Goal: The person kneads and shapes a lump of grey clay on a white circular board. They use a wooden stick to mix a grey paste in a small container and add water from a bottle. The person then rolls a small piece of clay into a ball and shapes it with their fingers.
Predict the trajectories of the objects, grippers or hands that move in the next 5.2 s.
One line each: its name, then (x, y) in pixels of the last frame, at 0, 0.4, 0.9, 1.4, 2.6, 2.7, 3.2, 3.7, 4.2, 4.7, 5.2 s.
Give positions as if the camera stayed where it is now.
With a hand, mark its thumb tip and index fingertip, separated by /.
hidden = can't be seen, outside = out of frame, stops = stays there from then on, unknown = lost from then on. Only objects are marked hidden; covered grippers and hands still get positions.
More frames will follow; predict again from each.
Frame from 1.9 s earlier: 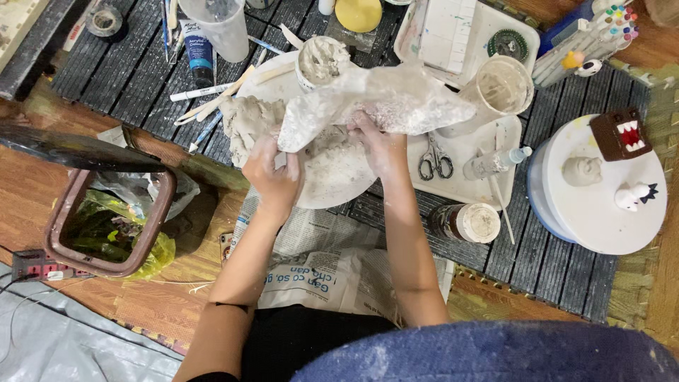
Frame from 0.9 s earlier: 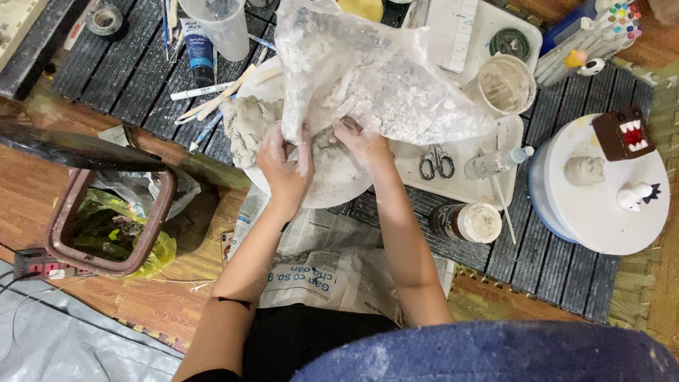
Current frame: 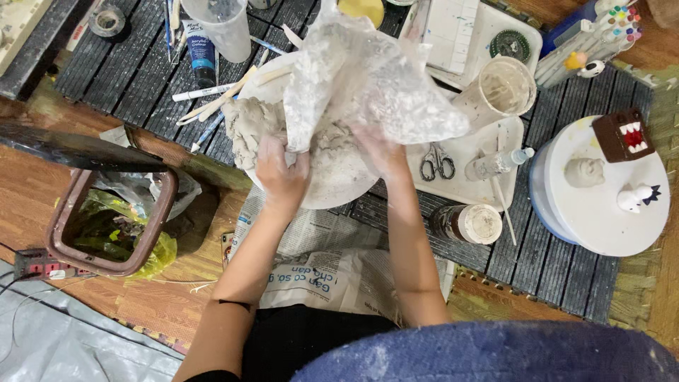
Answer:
clear plastic clay bag: (366, 83) (345, 79) (348, 87) (339, 93) (341, 79) (359, 76) (350, 76) (336, 76) (338, 77) (351, 78) (336, 77)
left hand: (301, 141)/(290, 136) (314, 144)/(289, 143) (317, 151)/(305, 141) (317, 154)/(327, 145) (339, 149)/(331, 146) (338, 156)/(329, 152) (329, 161)/(320, 152) (337, 135)/(333, 130) (335, 144)/(326, 139) (337, 161)/(327, 140) (345, 140)/(340, 130)
right hand: (360, 122)/(374, 95) (379, 130)/(386, 111) (357, 128)/(366, 106) (376, 129)/(391, 105) (357, 129)/(375, 103) (367, 122)/(386, 96) (370, 122)/(394, 88) (357, 128)/(386, 94) (364, 123)/(394, 92) (378, 120)/(387, 92) (360, 130)/(371, 105)

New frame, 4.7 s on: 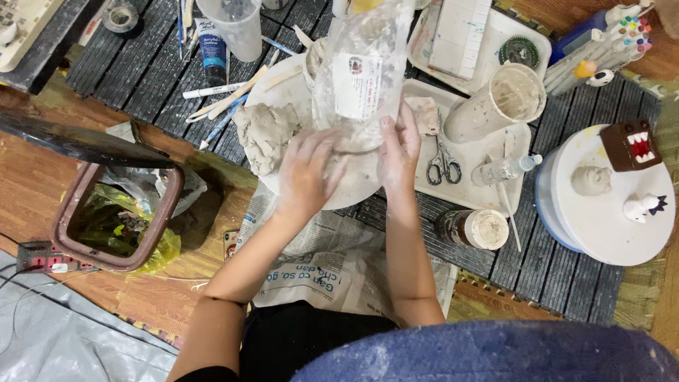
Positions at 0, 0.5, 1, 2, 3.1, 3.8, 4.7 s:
clear plastic clay bag: (361, 76) (346, 75) (342, 83) (339, 85) (397, 93) (385, 115) (373, 78)
left hand: (344, 159)/(336, 137) (353, 138)/(349, 128) (354, 144)/(346, 139) (342, 103)/(335, 102) (344, 167)/(324, 155) (335, 157)/(334, 155) (347, 154)/(342, 148)
right hand: (386, 119)/(396, 93) (368, 129)/(380, 104) (366, 132)/(377, 110) (354, 143)/(367, 123) (394, 128)/(387, 120) (379, 133)/(378, 116) (398, 130)/(373, 110)

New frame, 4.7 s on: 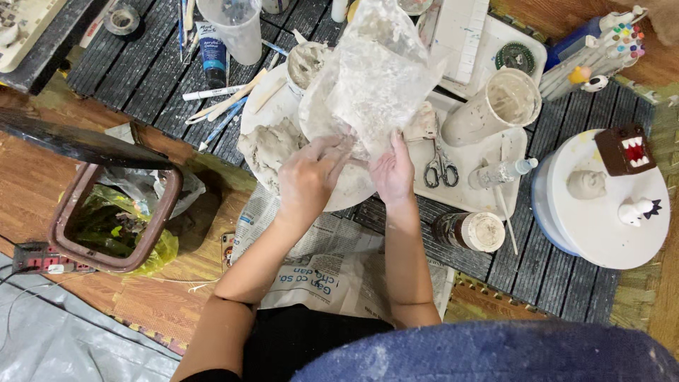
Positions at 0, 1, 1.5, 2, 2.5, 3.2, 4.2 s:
clear plastic clay bag: (373, 80) (369, 83) (377, 77) (354, 93) (388, 99) (432, 54) (432, 54)
left hand: (347, 154)/(342, 149) (352, 157)/(345, 152) (360, 144)/(363, 121) (356, 146)/(353, 133) (352, 163)/(352, 156) (330, 159)/(334, 146) (294, 159)/(296, 151)
right hand: (398, 131)/(373, 112) (405, 129)/(385, 110) (407, 127)/(379, 110) (401, 132)/(380, 114) (429, 126)/(413, 123) (422, 85)/(436, 78) (358, 140)/(363, 134)

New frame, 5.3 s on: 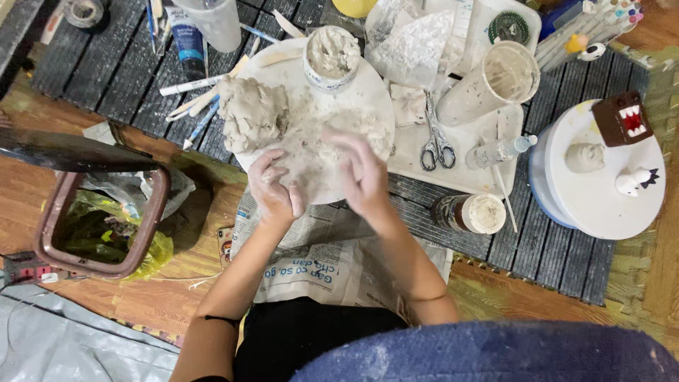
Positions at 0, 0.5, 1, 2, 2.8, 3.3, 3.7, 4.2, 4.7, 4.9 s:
small piece of grey clay: (345, 157) (362, 128) (287, 172) (369, 117) (324, 112) (319, 138) (378, 140) (371, 138) (330, 179) (341, 167)
left hand: (291, 183)/(281, 171) (291, 177)/(281, 166) (288, 178)/(273, 165) (297, 174)/(283, 155) (298, 178)/(283, 157) (300, 176)/(285, 157) (318, 184)/(287, 161) (335, 202)/(286, 157) (334, 185)/(305, 162) (342, 193)/(307, 166)
right hand: (341, 155)/(332, 129) (377, 113)/(379, 93) (293, 181)/(282, 149) (359, 116)/(362, 95) (318, 114)/(314, 108) (318, 140)/(323, 130) (365, 132)/(370, 123) (368, 139)/(384, 142) (318, 184)/(338, 176) (332, 171)/(335, 157)

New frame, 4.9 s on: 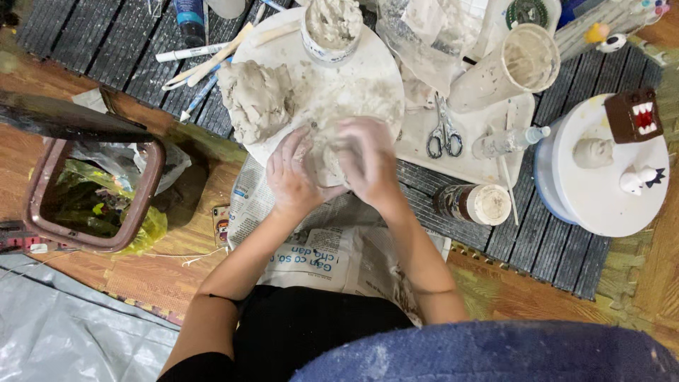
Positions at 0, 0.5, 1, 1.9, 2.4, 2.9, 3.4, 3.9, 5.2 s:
small piece of grey clay: (346, 146) (310, 161) (316, 152) (365, 139) (322, 95) (366, 103) (379, 90) (381, 91) (350, 136)
left hand: (344, 174)/(310, 145) (325, 161)/(303, 153) (346, 179)/(302, 148) (371, 167)/(350, 137) (346, 79)/(336, 82) (368, 118)/(365, 90) (334, 166)/(326, 142) (329, 161)/(320, 134) (350, 181)/(314, 120)
right hand: (337, 151)/(340, 136) (308, 149)/(308, 136) (315, 127)/(319, 142) (407, 117)/(387, 102) (416, 138)/(392, 72) (387, 119)/(367, 93) (366, 84)/(371, 65) (367, 86)/(370, 70) (343, 136)/(341, 127)

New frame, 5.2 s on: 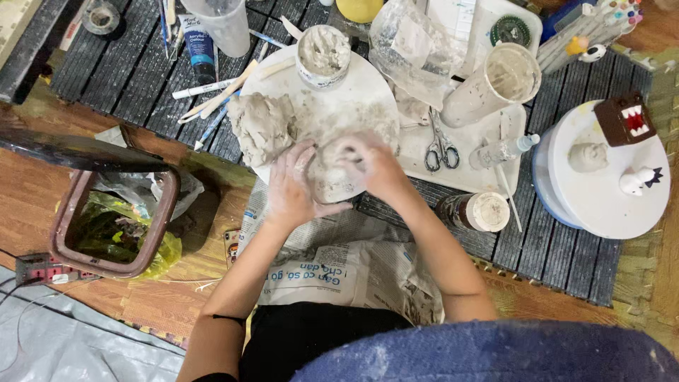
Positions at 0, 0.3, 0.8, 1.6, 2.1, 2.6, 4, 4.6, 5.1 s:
small piece of grey clay: (348, 159) (383, 108) (338, 184) (357, 181) (336, 188) (347, 133) (331, 156) (344, 145) (368, 145)
left hand: (349, 203)/(310, 147) (348, 201)/(310, 147) (346, 202)/(314, 147) (347, 213)/(316, 155) (349, 210)/(312, 154) (355, 216)/(312, 150) (321, 175)/(312, 152) (295, 183)/(295, 168) (318, 188)/(320, 176)
right hand: (341, 160)/(338, 151) (375, 103)/(379, 88) (337, 187)/(343, 174) (352, 184)/(361, 172) (337, 192)/(345, 190) (337, 139)/(343, 129) (330, 156)/(328, 139) (331, 143)/(332, 133) (388, 111)/(373, 121)

